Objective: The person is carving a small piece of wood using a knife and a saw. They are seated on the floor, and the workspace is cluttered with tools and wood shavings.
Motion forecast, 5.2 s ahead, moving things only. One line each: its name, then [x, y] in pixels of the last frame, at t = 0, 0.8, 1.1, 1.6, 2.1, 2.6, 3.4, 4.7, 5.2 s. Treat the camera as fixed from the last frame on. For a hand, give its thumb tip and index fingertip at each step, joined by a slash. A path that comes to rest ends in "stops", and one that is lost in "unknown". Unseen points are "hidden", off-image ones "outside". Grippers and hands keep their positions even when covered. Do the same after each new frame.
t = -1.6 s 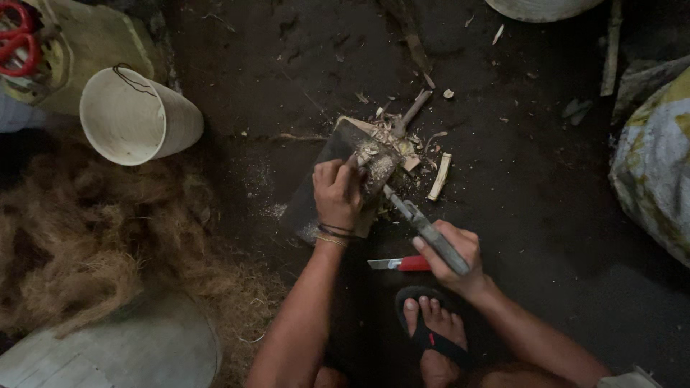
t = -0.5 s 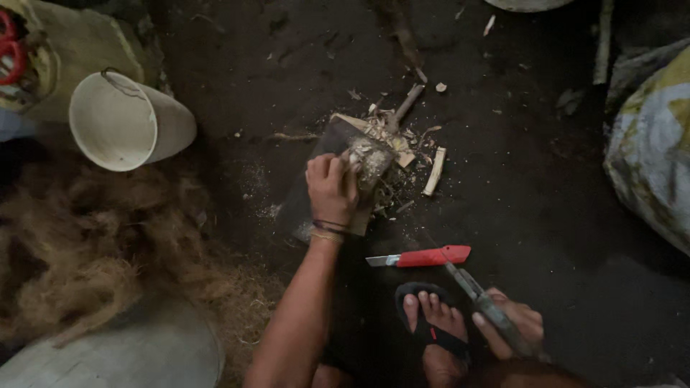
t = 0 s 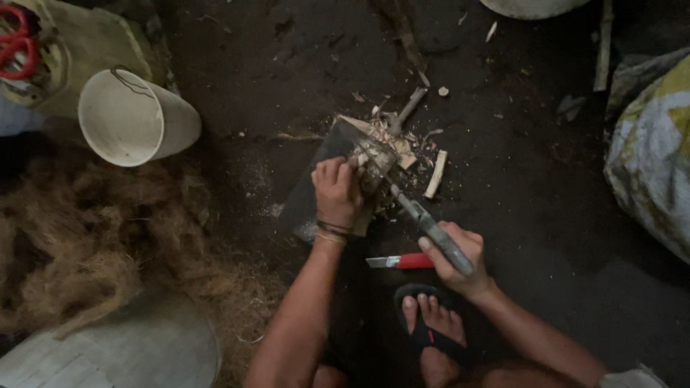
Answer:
hand saw with grey handle: [378, 172] [418, 225] [436, 240] [371, 170] [371, 169] [373, 166] [424, 231] [397, 189] [406, 183]
right hand: [425, 241]/[430, 237] [461, 294]/[460, 293] [482, 314]/[482, 314] [422, 240]/[428, 240] [417, 232]/[422, 236] [417, 230]/[423, 237] [463, 297]/[463, 295] [440, 258]/[443, 259] [447, 258]/[454, 257]

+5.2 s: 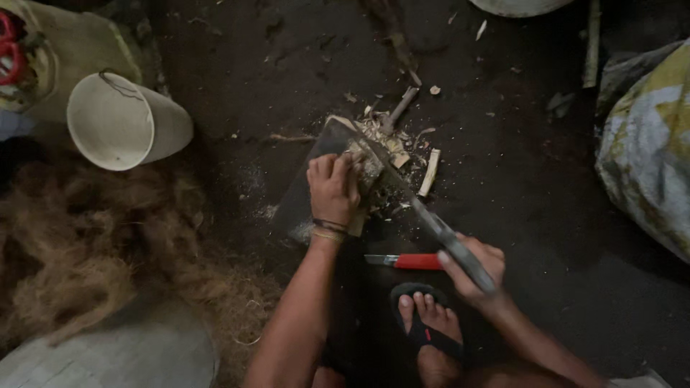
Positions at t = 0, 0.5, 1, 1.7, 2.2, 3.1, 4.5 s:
hand saw with grey handle: [398, 181] [364, 164] [399, 202] [384, 173] [362, 164] [447, 252] [461, 268]
right hand: [441, 253]/[448, 252] [412, 225]/[413, 230] [447, 266]/[449, 265] [430, 237]/[434, 242] [411, 224]/[418, 229] [491, 319]/[493, 317] [507, 333]/[511, 330]

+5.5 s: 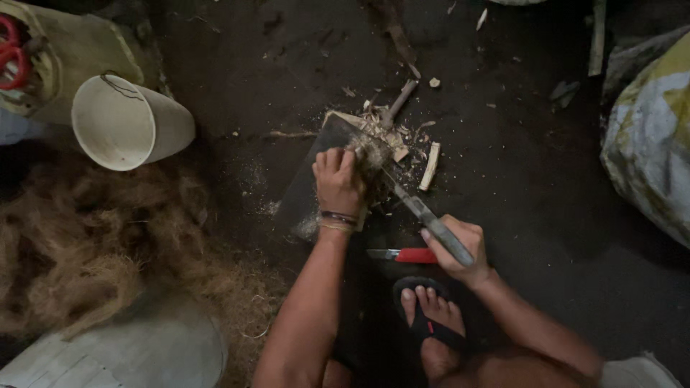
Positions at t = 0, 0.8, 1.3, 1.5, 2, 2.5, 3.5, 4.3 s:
hand saw with grey handle: [378, 168] [530, 187] [515, 199] [508, 197] stops
short pale carved wood piece: [355, 152] [363, 173] [398, 221] [410, 240] [425, 239] [417, 236] [391, 209] [391, 209]
short bark-covered stick: [400, 101] [400, 101] [400, 101] [400, 101] [400, 101] [400, 101] [409, 112] [396, 224]
left hand: [354, 173]/[355, 156] [363, 168]/[358, 164] [401, 215]/[402, 195] [398, 217]/[403, 201] [402, 227]/[404, 211] [410, 227]/[395, 216] [362, 224]/[362, 204] [357, 284]/[366, 257]
right hand: [428, 232]/[432, 237] [537, 276]/[552, 279] [498, 286]/[506, 265] [456, 274]/[457, 248] [443, 254]/[450, 231] [433, 248]/[441, 231] [421, 116]/[409, 105] [401, 271]/[397, 243]

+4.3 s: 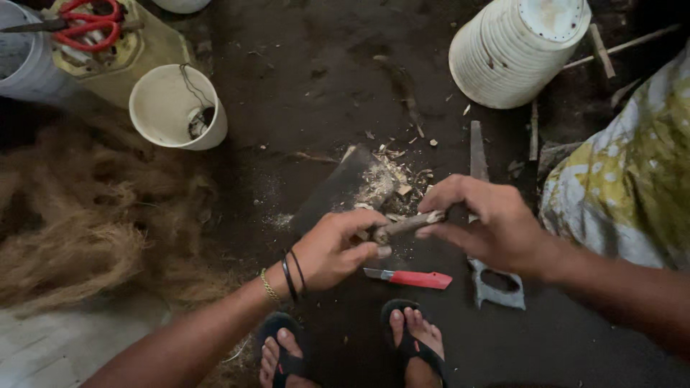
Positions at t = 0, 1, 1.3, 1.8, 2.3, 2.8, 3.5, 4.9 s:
short bark-covered stick: [410, 224] [368, 235] [370, 239] [374, 248] [372, 236] [335, 219] [337, 210] [339, 202]
left hand: [390, 251]/[396, 233] [368, 245]/[356, 240] [369, 249]/[359, 241] [374, 257]/[366, 250] [364, 238]/[366, 245] [328, 205]/[343, 214] [337, 215]/[340, 218] [343, 218]/[333, 202]
right hand: [430, 236]/[433, 207] [387, 238]/[375, 222] [385, 242]/[378, 228] [393, 245]/[381, 249] [397, 237]/[386, 241] [502, 311]/[502, 283] [500, 307]/[505, 281] [497, 307]/[502, 279]

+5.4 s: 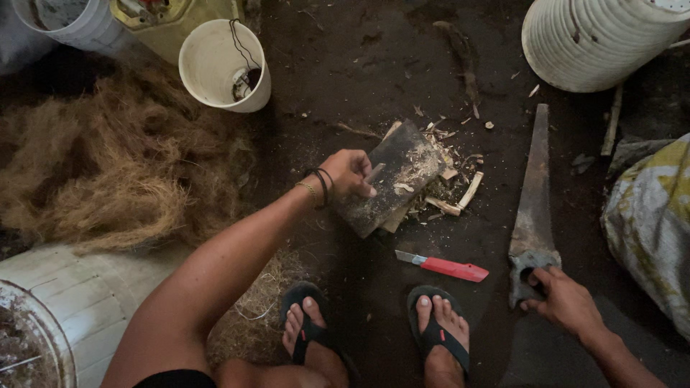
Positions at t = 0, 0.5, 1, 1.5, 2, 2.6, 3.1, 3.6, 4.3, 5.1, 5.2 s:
hand saw with grey handle: [534, 216] [534, 216] [545, 215] [439, 152] [421, 127] [430, 151] [434, 137] [428, 135] [451, 160] [413, 99] [416, 104]
short bark-covered stick: [372, 175] [372, 176] [386, 163] [394, 144] hidden hidden hidden hidden [388, 153] stops
left hand: [374, 194]/[367, 179] [372, 195]/[362, 178] [380, 175]/[380, 162] [394, 152]/[395, 137] [391, 153]/[389, 139] [386, 161]/[390, 139] [385, 159]/[387, 143] [383, 160]/[385, 145] [389, 152]/[381, 140] [377, 159]/[378, 151] [376, 159]/[377, 153]
right hand: [523, 308]/[533, 280] [526, 307]/[534, 281] [538, 300]/[548, 276] [461, 225]/[469, 226] [441, 206]/[447, 203] [457, 234]/[460, 233] [458, 228]/[458, 224] [446, 220]/[449, 218] [481, 247]/[483, 243] [433, 198]/[440, 199] [434, 200]/[438, 200]

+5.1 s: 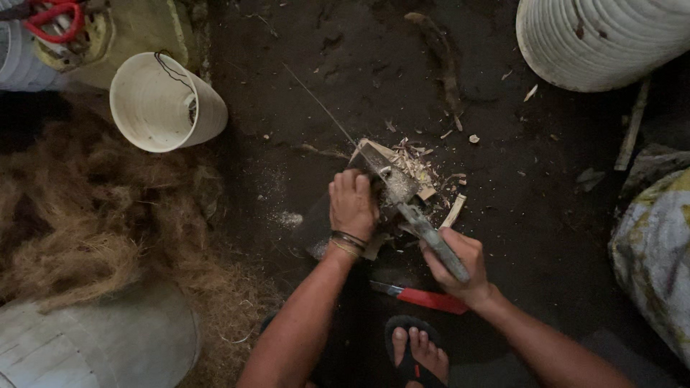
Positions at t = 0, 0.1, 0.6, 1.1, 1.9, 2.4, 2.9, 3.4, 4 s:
hand saw with grey handle: [381, 178] [385, 184] [393, 184] [401, 191] [401, 183] [397, 185] [414, 189] [508, 204] [513, 249]
short bark-covered stick: [377, 178] [378, 180] [379, 176] [381, 177] [383, 175] [384, 178] [382, 180] [417, 203] [449, 319]
left hand: [367, 187]/[367, 181] [367, 187]/[367, 183] [371, 192]/[370, 181] [376, 189]/[373, 180] [378, 201]/[373, 184] [375, 193]/[373, 182] [375, 191]/[372, 176] [416, 204]/[425, 193] [480, 321]/[471, 313]
right hand: [426, 244]/[433, 246] [427, 246]/[431, 246] [433, 250]/[440, 252] [434, 255]/[436, 255] [436, 244]/[440, 244] [437, 243]/[445, 245] [450, 247]/[455, 246] [532, 284]/[528, 265] [456, 328]/[458, 312]

